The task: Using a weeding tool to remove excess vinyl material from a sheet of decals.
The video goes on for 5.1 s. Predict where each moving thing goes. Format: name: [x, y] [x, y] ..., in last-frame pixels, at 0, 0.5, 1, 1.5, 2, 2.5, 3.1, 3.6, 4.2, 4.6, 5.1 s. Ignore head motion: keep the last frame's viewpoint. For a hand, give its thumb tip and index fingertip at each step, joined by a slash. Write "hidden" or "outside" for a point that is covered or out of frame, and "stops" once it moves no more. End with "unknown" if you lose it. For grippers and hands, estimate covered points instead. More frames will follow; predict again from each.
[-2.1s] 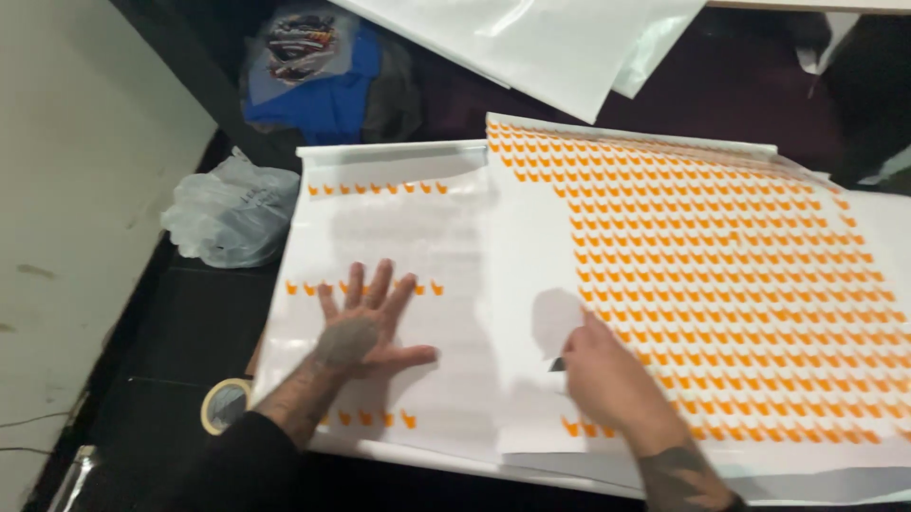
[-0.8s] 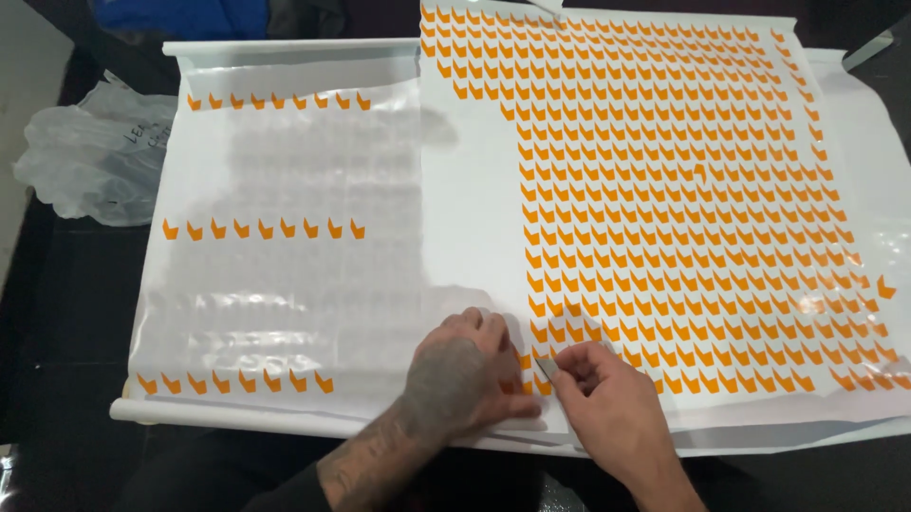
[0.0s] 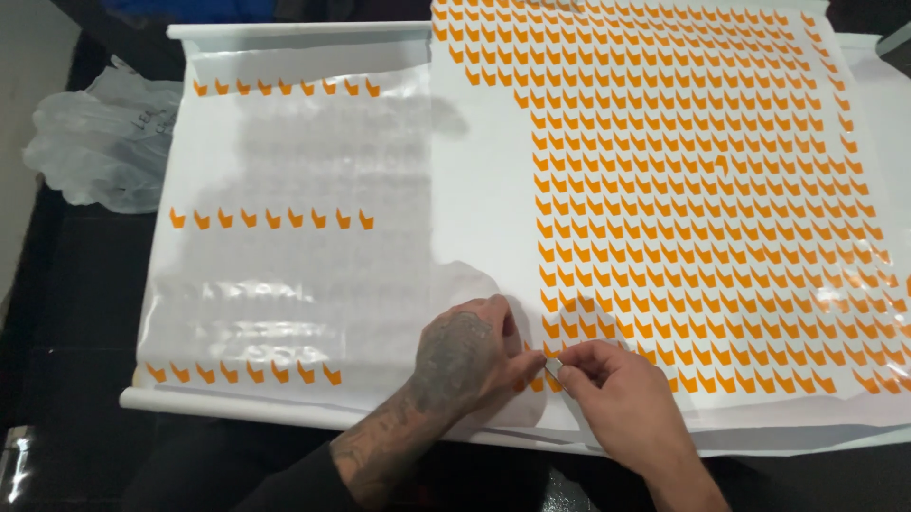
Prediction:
small metal blade: [554, 367] [496, 298] [415, 223] [417, 230] [418, 230] [414, 229] [569, 249] [553, 294] [550, 304] [471, 228] [398, 145]
orange vinyl decal: [538, 356] [461, 283] [366, 203] [362, 211] [352, 213] [337, 215] [301, 267] [258, 330] stops
orange vinyl decal: hidden hidden hidden hidden hidden hidden hidden [534, 291] [534, 292] [445, 212] [368, 130]
left hand: [538, 362]/[503, 338] [302, 232]/[308, 204] [388, 282]/[369, 215] [388, 289]/[369, 218] [389, 284]/[371, 214] [388, 287]/[382, 207] [390, 293]/[378, 216] [532, 294]/[489, 282] [531, 298]/[488, 308] [388, 208]/[383, 196] [365, 163]/[352, 120]
right hand: [559, 370]/[566, 369] [509, 310]/[506, 297] [418, 218]/[423, 214] [424, 219]/[425, 221] [425, 219]/[427, 222] [421, 220]/[423, 225] [576, 256]/[584, 248] [565, 299]/[571, 292] [556, 302]/[557, 296] [481, 240]/[479, 231] [408, 143]/[408, 143]

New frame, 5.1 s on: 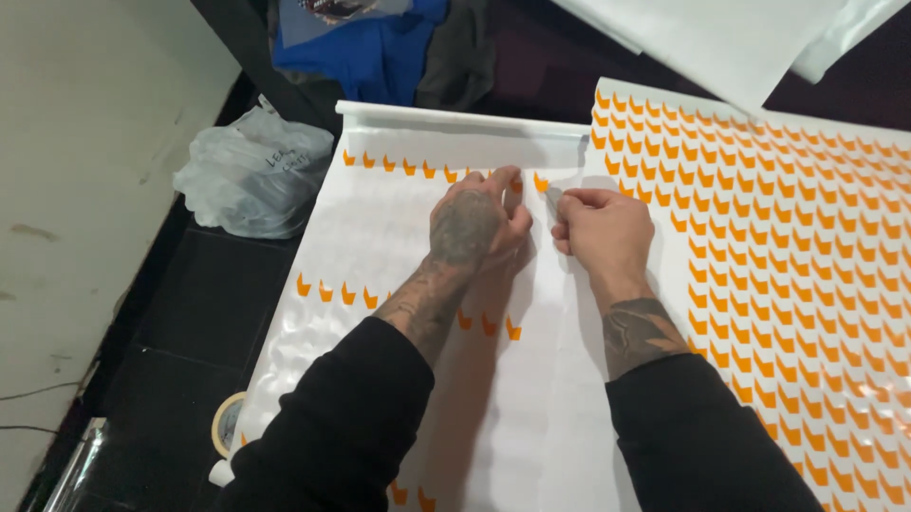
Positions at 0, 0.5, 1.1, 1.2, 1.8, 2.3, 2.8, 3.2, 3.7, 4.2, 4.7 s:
small metal blade: [552, 199] [550, 207] [582, 206] [640, 221] [662, 283] [664, 284] [589, 223] [553, 207] [552, 213] stops
orange vinyl decal: [541, 183] [538, 190] [525, 188] [522, 188] [506, 185] stops
orange vinyl decal: hidden hidden hidden hidden [641, 270] [648, 271] [573, 202] [538, 186] [537, 194] [539, 196] [541, 202]
left hand: [518, 211]/[509, 173] [515, 212]/[507, 170] [534, 194]/[500, 194] [530, 194]/[501, 189] [639, 272]/[596, 274] [647, 271]/[607, 279] [519, 201]/[510, 206] [517, 187]/[498, 213] [502, 190]/[492, 201] [505, 194]/[493, 205] [534, 196]/[499, 223]
right hand: [564, 199]/[561, 199] [561, 204]/[558, 205] [596, 207]/[590, 211] [653, 223]/[649, 223] [676, 284]/[672, 286] [675, 283]/[669, 282] [601, 226]/[596, 222] [563, 203]/[559, 205] [564, 207]/[561, 212] stops

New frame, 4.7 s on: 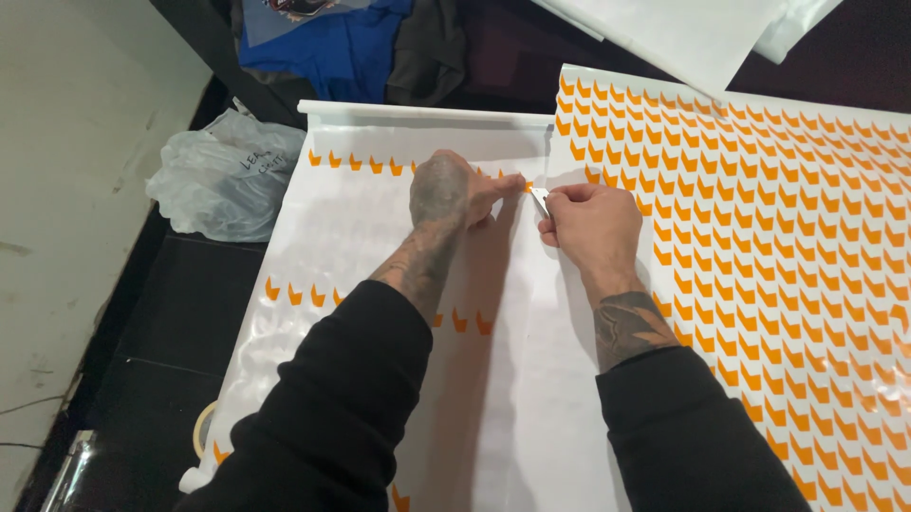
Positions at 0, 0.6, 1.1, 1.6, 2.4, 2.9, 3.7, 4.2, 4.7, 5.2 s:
small metal blade: [541, 201] [662, 237] [632, 247] [629, 248] [538, 286] [612, 321] [675, 302] [680, 303] [624, 319] [488, 381]
white sheet with curled ends and three decal rows: [391, 313] [391, 313] [391, 313] [391, 313] [369, 281] [371, 294] [390, 280] [386, 284] [417, 243] [450, 243]
backing sheet full of orange decals: [737, 299] [737, 299] [737, 299] [737, 299] [737, 299] [737, 299] [749, 300] [689, 293] [719, 290] [684, 284]
orange vinyl decal: [528, 185] [509, 174] [489, 162] stops
orange vinyl decal: hidden hidden [615, 236] [614, 240] [517, 269] [595, 300] [664, 281] [670, 278] [608, 296] [472, 358]
left hand: [521, 182]/[487, 209] [524, 187]/[498, 202] [617, 241]/[577, 246] [615, 240]/[580, 246] [485, 339]/[455, 252] [453, 335]/[426, 259] [512, 336]/[498, 276] [532, 343]/[503, 272] [524, 299]/[508, 237] [422, 416]/[420, 367]
right hand: [555, 193]/[551, 199] [681, 232]/[677, 239] [649, 243]/[646, 248] [640, 245]/[637, 247] [552, 288]/[548, 285] [624, 324]/[621, 323] [682, 318]/[682, 314] [687, 317]/[688, 317] [639, 334]/[641, 322] [493, 389]/[494, 384]

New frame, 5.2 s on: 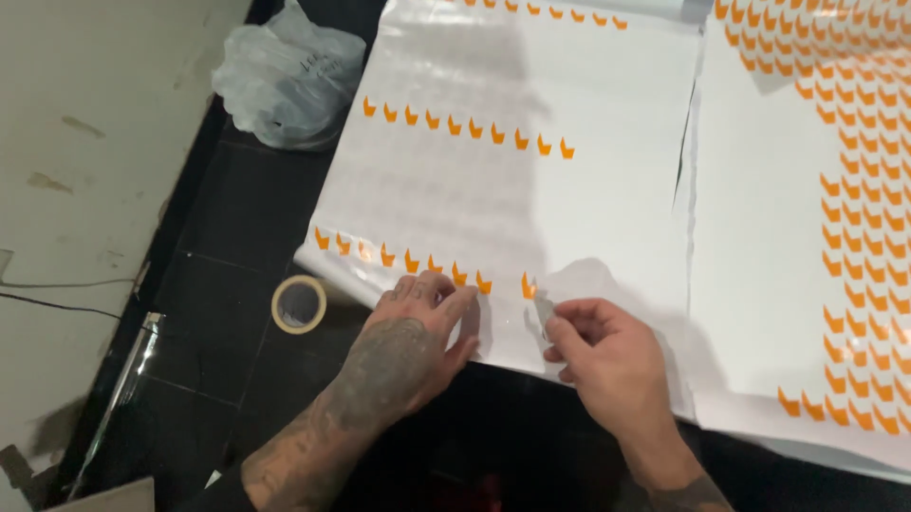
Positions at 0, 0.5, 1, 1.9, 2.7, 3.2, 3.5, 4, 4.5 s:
small metal blade: [545, 313] [536, 294] [522, 301] [518, 303] stops
white sheet with curled ends and three decal rows: [512, 149] [515, 181] [508, 221] [490, 168] stops
orange vinyl decal: [528, 287] [527, 267] [508, 277] [496, 278] [494, 277] [491, 277] [489, 277] [483, 281] [481, 277]
left hand: [472, 345]/[471, 294] [460, 338]/[480, 281] [472, 333]/[489, 283] [469, 329]/[485, 271] [475, 332]/[476, 273] [470, 330]/[475, 272] [473, 332]/[473, 274] [465, 334]/[471, 277] [478, 339]/[484, 272]
right hand: [551, 321]/[551, 316] [545, 301]/[545, 297] [532, 297]/[531, 298] [529, 298]/[528, 303] stops

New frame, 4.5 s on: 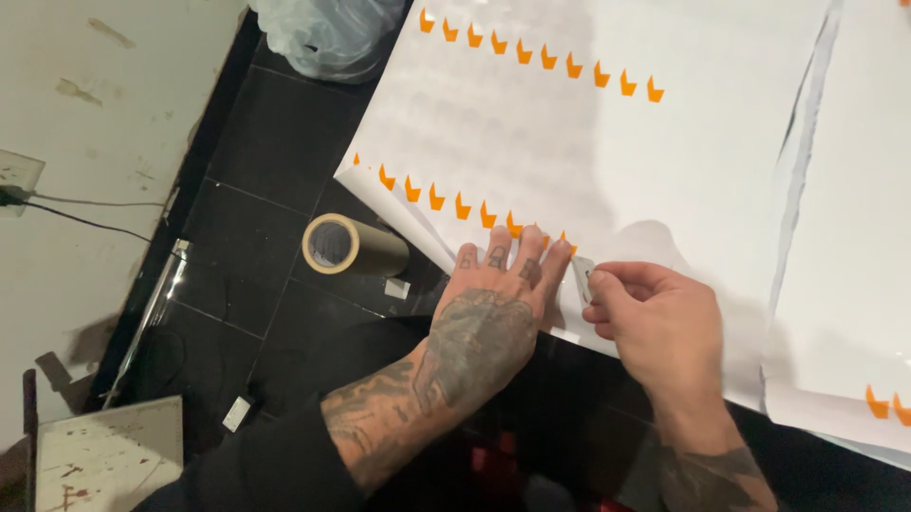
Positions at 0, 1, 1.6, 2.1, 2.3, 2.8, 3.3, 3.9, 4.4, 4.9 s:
small metal blade: [584, 277] [856, 402] [846, 403] [861, 398] [808, 338] [628, 258] [623, 260] [622, 253] [842, 270] [910, 398]
orange vinyl decal: [568, 245] [592, 238] stops
orange vinyl decal: [878, 404] [878, 404] [886, 399] [893, 379] [842, 312] [625, 228] [607, 225] [614, 215] [630, 239] [649, 265]
left hand: [540, 311]/[557, 235] [831, 380]/[792, 352] [820, 388]/[775, 354] [828, 351]/[777, 336] [617, 243]/[603, 232] [564, 252]/[573, 214] [558, 266]/[567, 214] [554, 278]/[587, 204] [576, 275]/[588, 231] [865, 384]/[833, 353]
right hand: [597, 273]/[596, 275] [870, 412]/[878, 414] [866, 406]/[869, 411] [876, 412]/[863, 402] [821, 356]/[808, 342] [644, 261]/[643, 261] [638, 251]/[633, 254] [636, 244]/[630, 248] [859, 287]/[855, 284] outside

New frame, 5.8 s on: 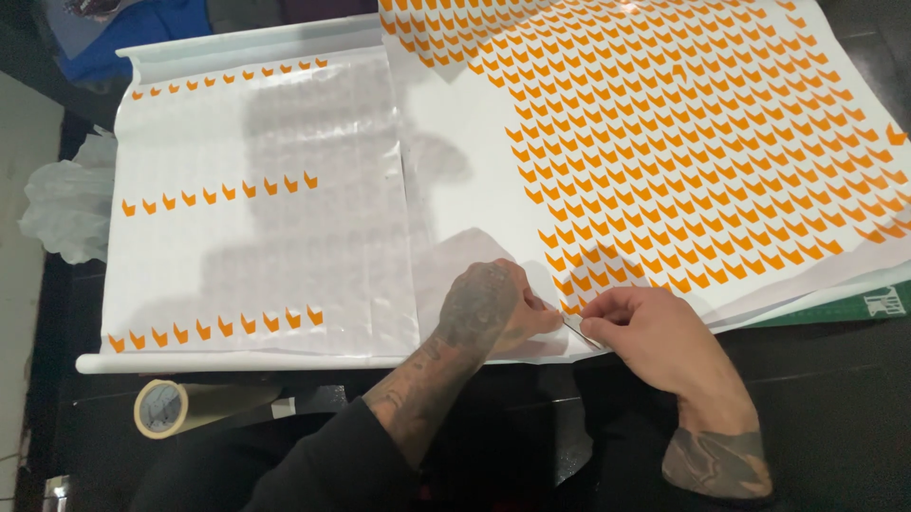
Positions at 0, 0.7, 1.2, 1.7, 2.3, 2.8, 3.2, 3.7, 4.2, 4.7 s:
small metal blade: [576, 327] [492, 293] [394, 344] [406, 318] [396, 314] [398, 315] [396, 318] [603, 264] [585, 264] [587, 265]
orange vinyl decal: [561, 316] [464, 276] [422, 288] [381, 299] [374, 294] [376, 296] [368, 294] [358, 315] [348, 336] [348, 336]
left hand: [555, 324]/[528, 321] [308, 276]/[318, 259] [366, 340]/[369, 317] [325, 303]/[327, 286] [343, 333]/[343, 294] [347, 357]/[346, 290] [361, 351]/[360, 294] [394, 320]/[396, 316] [566, 269]/[523, 272] [569, 269]/[529, 281]
right hand: [583, 326]/[590, 326] [500, 303]/[502, 294] [401, 348]/[403, 336] [411, 319]/[420, 316] [401, 307]/[409, 311] [402, 308]/[410, 311] [400, 308]/[408, 312] [611, 271]/[619, 259] [596, 269]/[602, 261] [597, 268]/[603, 262]

